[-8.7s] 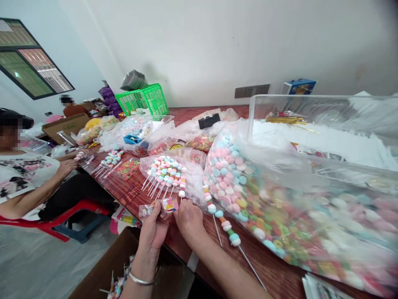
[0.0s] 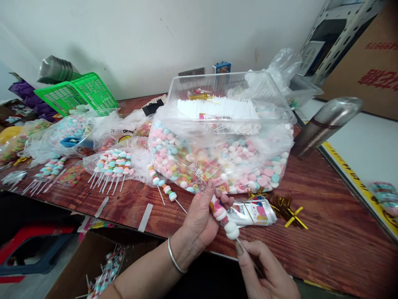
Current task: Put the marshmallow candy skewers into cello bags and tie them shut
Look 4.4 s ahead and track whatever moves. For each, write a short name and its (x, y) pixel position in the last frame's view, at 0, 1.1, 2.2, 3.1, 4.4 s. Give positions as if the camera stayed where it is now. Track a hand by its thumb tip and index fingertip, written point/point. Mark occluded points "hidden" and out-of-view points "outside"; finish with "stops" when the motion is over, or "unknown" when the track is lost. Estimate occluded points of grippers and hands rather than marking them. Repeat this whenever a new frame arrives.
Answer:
printed clear cello bag: (209, 194) (216, 192) (219, 192) (241, 172) (254, 183)
pastel marshmallow skewer: (224, 218) (227, 210) (224, 201) (250, 191) (263, 200)
left hand: (213, 181)/(215, 192) (216, 184)/(223, 177) (219, 184)/(221, 189) (242, 166)/(248, 164) (257, 170)/(264, 179)
right hand: (236, 247)/(235, 249) (240, 236)/(239, 241) (245, 226)/(242, 244) (262, 215)/(259, 226) (269, 222)/(261, 226)

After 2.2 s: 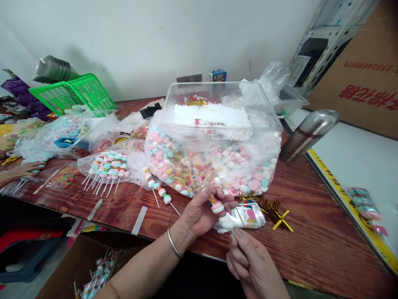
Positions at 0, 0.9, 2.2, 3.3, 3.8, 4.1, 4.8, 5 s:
printed clear cello bag: (211, 195) (232, 176) (243, 187) (232, 189) (236, 194) (238, 195) (247, 200) (249, 204)
pastel marshmallow skewer: (216, 203) (240, 195) (251, 203) (238, 199) (239, 200) (240, 200) (248, 202) (248, 203)
left hand: (211, 188)/(213, 192) (232, 171)/(239, 168) (245, 175)/(253, 184) (226, 163)/(232, 168) (240, 167)/(237, 174) (240, 168)/(239, 174) (250, 176)/(250, 184) (259, 185)/(257, 192)
right hand: (234, 228)/(231, 246) (251, 217)/(248, 228) (256, 223)/(249, 228) (256, 225)/(245, 237) (253, 227)/(251, 228) (254, 227)/(252, 224) unknown

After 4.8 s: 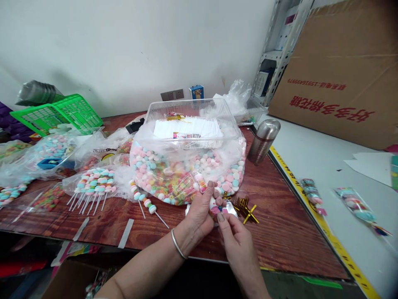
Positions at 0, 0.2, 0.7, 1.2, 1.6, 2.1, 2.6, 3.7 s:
printed clear cello bag: (213, 200) (215, 203) (207, 208) (207, 210) (216, 210) (196, 191) (202, 197) (225, 208)
pastel marshmallow skewer: (213, 201) (214, 202) (207, 208) (208, 212) (216, 214) (197, 194) (200, 199) (222, 208)
gold twist tie: hidden hidden hidden hidden hidden (251, 212) (255, 212) (211, 208)
left hand: (213, 179)/(216, 186) (218, 186)/(221, 192) (214, 206)/(224, 204) (217, 224)/(223, 223) (220, 229)/(224, 234) (203, 204)/(204, 208) (200, 203)/(204, 208) (206, 211)/(211, 211)

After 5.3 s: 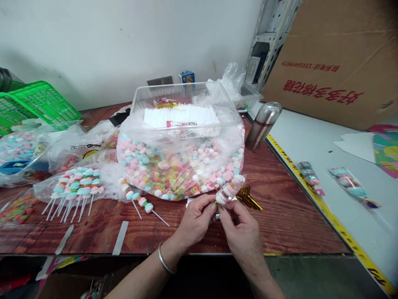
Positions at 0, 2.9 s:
left hand: (218, 204)/(225, 196) (146, 205)/(148, 211)
right hand: (219, 208)/(218, 214) (161, 231)/(161, 230)

